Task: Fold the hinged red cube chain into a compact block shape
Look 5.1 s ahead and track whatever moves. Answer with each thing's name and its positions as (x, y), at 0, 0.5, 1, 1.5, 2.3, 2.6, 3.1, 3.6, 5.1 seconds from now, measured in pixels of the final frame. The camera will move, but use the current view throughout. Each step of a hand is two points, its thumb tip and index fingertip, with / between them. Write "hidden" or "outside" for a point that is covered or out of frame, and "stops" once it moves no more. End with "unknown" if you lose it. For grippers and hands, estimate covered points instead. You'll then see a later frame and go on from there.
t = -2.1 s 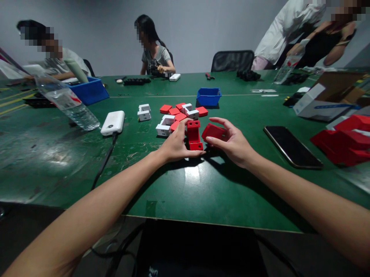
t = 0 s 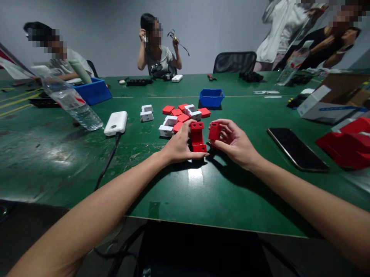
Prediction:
flat red square block: (214, 132) (218, 134) (222, 130) (224, 133) (222, 128) (222, 131) (222, 131) (218, 132) (223, 133)
right hand: (210, 143)/(215, 125) (216, 145)/(216, 126) (228, 129)/(216, 125) (222, 122)/(221, 128) (217, 132)/(219, 123) (215, 138)/(215, 128) (216, 139)/(220, 128) (218, 129)/(219, 128) (213, 139)/(219, 131)

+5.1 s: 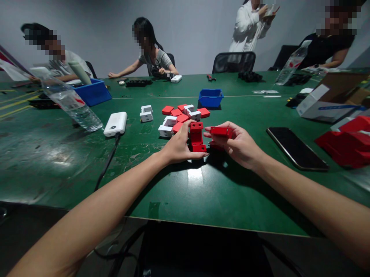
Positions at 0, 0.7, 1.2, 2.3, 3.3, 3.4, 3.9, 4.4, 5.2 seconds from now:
flat red square block: (221, 132) (223, 133) (216, 131) (221, 128) (217, 133) (216, 134) (214, 131) stops
right hand: (212, 138)/(218, 130) (213, 140)/(216, 130) (213, 136)/(216, 122) (212, 135)/(214, 129) (209, 144)/(213, 128) (208, 145)/(212, 127) (209, 139)/(213, 125) (208, 143)/(216, 128) (208, 142)/(219, 124)

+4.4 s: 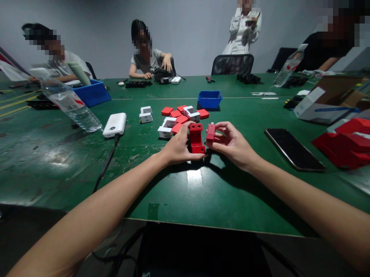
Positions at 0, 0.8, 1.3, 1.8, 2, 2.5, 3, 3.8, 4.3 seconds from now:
flat red square block: (211, 132) (211, 133) (213, 134) (216, 132) (217, 133) (219, 132) (218, 132) (216, 132) (211, 133)
right hand: (207, 145)/(215, 130) (207, 144)/(218, 126) (207, 144)/(213, 124) (213, 130)/(217, 127) (219, 121)/(218, 129) (214, 132)/(218, 128) (213, 137)/(217, 126) (210, 137)/(211, 125) (210, 135)/(211, 133)

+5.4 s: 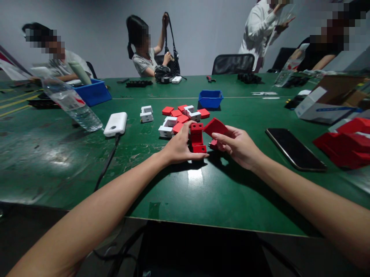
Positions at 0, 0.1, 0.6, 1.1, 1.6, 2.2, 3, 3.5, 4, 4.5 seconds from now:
flat red square block: (216, 129) (215, 129) (213, 134) (215, 135) (214, 134) (212, 134) (217, 136) (216, 139) (217, 134) (216, 132)
right hand: (211, 135)/(211, 131) (211, 136)/(212, 131) (210, 140)/(221, 136) (217, 125)/(217, 131) (212, 136)/(216, 130) (210, 145)/(215, 127) (210, 143)/(217, 135) (209, 146)/(211, 137) (209, 139)/(211, 131) (209, 142)/(216, 125)

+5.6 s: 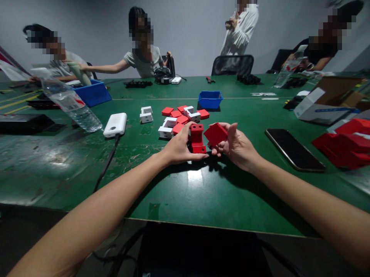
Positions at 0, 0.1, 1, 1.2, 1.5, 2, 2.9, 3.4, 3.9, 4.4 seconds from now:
flat red square block: (216, 134) (216, 134) (219, 129) (218, 129) (217, 133) (213, 138) (206, 141) stops
right hand: (232, 122)/(212, 128) (233, 122)/(211, 126) (224, 119)/(216, 124) (218, 127)/(215, 126) (209, 145)/(218, 132) (207, 147)/(211, 131) (208, 151)/(205, 131) stops

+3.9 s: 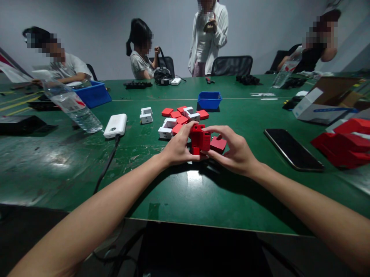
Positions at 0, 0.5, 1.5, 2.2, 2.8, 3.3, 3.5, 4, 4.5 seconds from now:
left hand: (205, 158)/(201, 123) (206, 159)/(202, 124) (205, 158)/(201, 124) (204, 158)/(198, 124) (206, 159)/(200, 125) (207, 160)/(201, 126) (207, 159)/(201, 126) (207, 164)/(208, 127) (206, 161)/(202, 125)
right hand: (209, 150)/(204, 133) (209, 152)/(205, 133) (210, 148)/(205, 132) (211, 146)/(205, 131) (211, 147)/(205, 130) (210, 148)/(204, 129) (209, 148)/(203, 128) (206, 151)/(206, 123) (209, 141)/(205, 128)

